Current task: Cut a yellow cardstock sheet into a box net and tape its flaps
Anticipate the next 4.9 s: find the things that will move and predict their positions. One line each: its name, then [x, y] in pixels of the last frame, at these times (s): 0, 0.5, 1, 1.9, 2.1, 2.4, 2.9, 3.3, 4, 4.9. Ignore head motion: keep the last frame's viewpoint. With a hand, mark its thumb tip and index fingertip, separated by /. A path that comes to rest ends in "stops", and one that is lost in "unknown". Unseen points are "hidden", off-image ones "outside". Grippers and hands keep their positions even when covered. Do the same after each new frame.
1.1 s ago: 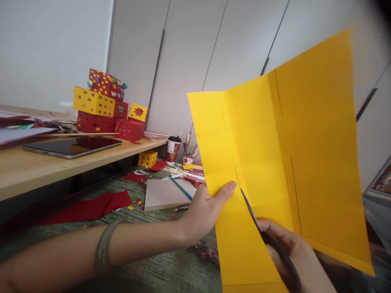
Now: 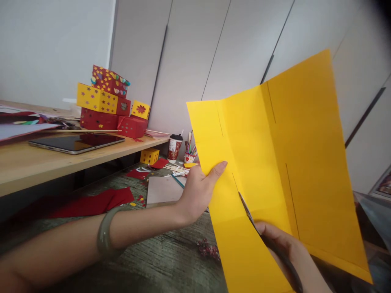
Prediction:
yellow cardstock sheet: [261, 173] [263, 172] [264, 173] [265, 174] [266, 174] [266, 173] [266, 173] [267, 174] [268, 176] [268, 178]
left hand: [227, 163]/[230, 158] [229, 163]/[231, 157] [229, 164]/[231, 159] [230, 166]/[232, 161] [230, 166]/[232, 161] [231, 165]/[234, 161] [230, 165]/[233, 160] [231, 166]/[233, 161] [232, 168]/[235, 163] [233, 169]/[234, 163]
right hand: [252, 241]/[241, 231] [247, 244]/[242, 234] [245, 251]/[242, 234] [248, 243]/[246, 234] [251, 240]/[245, 231] [254, 231]/[245, 229] [254, 232]/[245, 229] [250, 242]/[245, 229] [249, 240]/[245, 231] [246, 248]/[243, 228]

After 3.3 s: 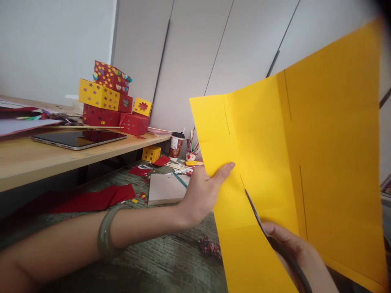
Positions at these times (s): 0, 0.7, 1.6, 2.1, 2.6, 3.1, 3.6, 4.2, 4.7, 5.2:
yellow cardstock sheet: [272, 173] [274, 175] [273, 177] [276, 178] [275, 180] [277, 181] [280, 182] [283, 184] [281, 182] [280, 182]
left hand: [234, 164]/[237, 159] [236, 166]/[238, 161] [237, 167]/[238, 161] [238, 168]/[240, 162] [238, 169]/[241, 164] [238, 171]/[242, 164] [239, 174]/[241, 169] [240, 175]/[246, 169] stops
right hand: [254, 242]/[248, 229] [252, 240]/[248, 230] [249, 247]/[246, 228] [250, 245]/[248, 228] [247, 252]/[247, 231] [246, 248]/[246, 232] [244, 248]/[246, 229] [240, 258]/[245, 231] [244, 259]/[248, 229] [246, 257]/[249, 232]

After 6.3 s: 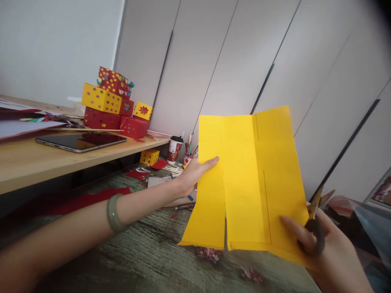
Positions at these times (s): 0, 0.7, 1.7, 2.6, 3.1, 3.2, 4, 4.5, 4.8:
yellow cardstock sheet: [243, 177] [239, 184] [207, 145] [217, 153] [217, 148] [217, 146] [215, 145] stops
black-handled scissors: [313, 217] [297, 221] [301, 215] [259, 228] [264, 228] stops
left hand: [220, 159]/[223, 156] [241, 215]/[244, 202] [214, 163]/[215, 158] [226, 176]/[226, 168] [226, 174]/[228, 164] [226, 172]/[228, 162] [226, 175]/[223, 165] [225, 175]/[222, 159] [222, 175]/[217, 158]
right hand: [280, 213]/[283, 203] [272, 216]/[274, 203] [278, 218]/[277, 202] [255, 234]/[242, 227] [261, 243]/[248, 231] [261, 244]/[250, 231] [266, 242]/[255, 250] [264, 244]/[250, 233] [261, 247]/[251, 235]

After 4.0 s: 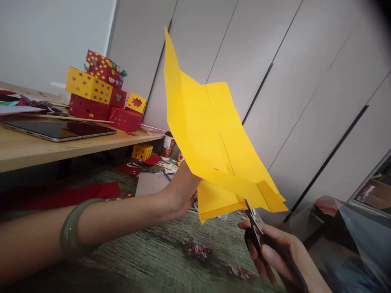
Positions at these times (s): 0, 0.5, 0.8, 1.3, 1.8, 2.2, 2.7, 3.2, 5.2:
yellow cardstock sheet: [208, 140] [207, 140] [206, 141] [205, 140] [205, 140] [206, 141] [206, 141] [208, 145] [219, 135]
left hand: [217, 171]/[216, 161] [217, 171]/[215, 155] [213, 171]/[210, 154] [219, 172]/[218, 161] [220, 172]/[219, 160] [220, 175]/[219, 161] [223, 174]/[223, 165] [225, 175]/[224, 175] [222, 168]/[224, 162]
right hand: [255, 241]/[243, 249] [252, 243]/[239, 231] [249, 245]/[240, 233] [249, 239]/[238, 226] [246, 243]/[239, 229] [248, 240]/[242, 225] [245, 238]/[243, 233] [245, 240]/[242, 226] unknown

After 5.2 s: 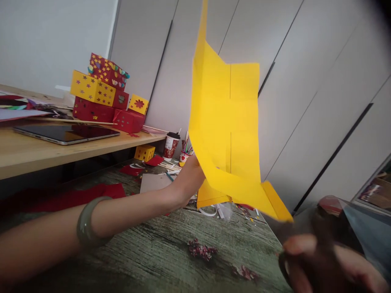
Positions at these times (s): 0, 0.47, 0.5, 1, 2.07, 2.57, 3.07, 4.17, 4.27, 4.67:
yellow cardstock sheet: [222, 137] [230, 150] [230, 149] [226, 145] [222, 164] [227, 168] [214, 163] [226, 165] [226, 166] [227, 161]
black-handled scissors: hidden [278, 217] [277, 217] [275, 222] [274, 222] [292, 234] [263, 199] [263, 227] [263, 228] [272, 224]
left hand: [226, 170]/[228, 164] [234, 167]/[258, 182] [235, 168]/[260, 184] [235, 168]/[249, 178] [229, 184]/[239, 183] [243, 196]/[265, 203] [232, 192]/[254, 205] [231, 187]/[243, 196] [232, 187]/[240, 189] [239, 187]/[249, 191]

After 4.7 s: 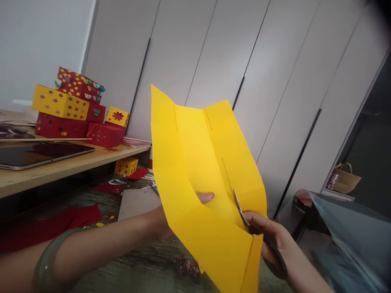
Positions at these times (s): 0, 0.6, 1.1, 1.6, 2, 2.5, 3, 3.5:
black-handled scissors: [248, 225] [253, 227] [254, 226] [256, 226] stops
left hand: [214, 194]/[225, 196] [215, 198]/[228, 201] [218, 198]/[232, 190] [217, 198]/[234, 192] [218, 197]/[234, 193] [218, 197]/[233, 190] [217, 198]/[240, 194] [218, 198]/[237, 194]
right hand: [242, 233]/[231, 220] [246, 236]/[237, 222] [251, 239]/[240, 224] [250, 236]/[243, 223] [250, 241]/[243, 220] [251, 243]/[244, 223] [251, 243]/[245, 222] [250, 240]/[243, 224]

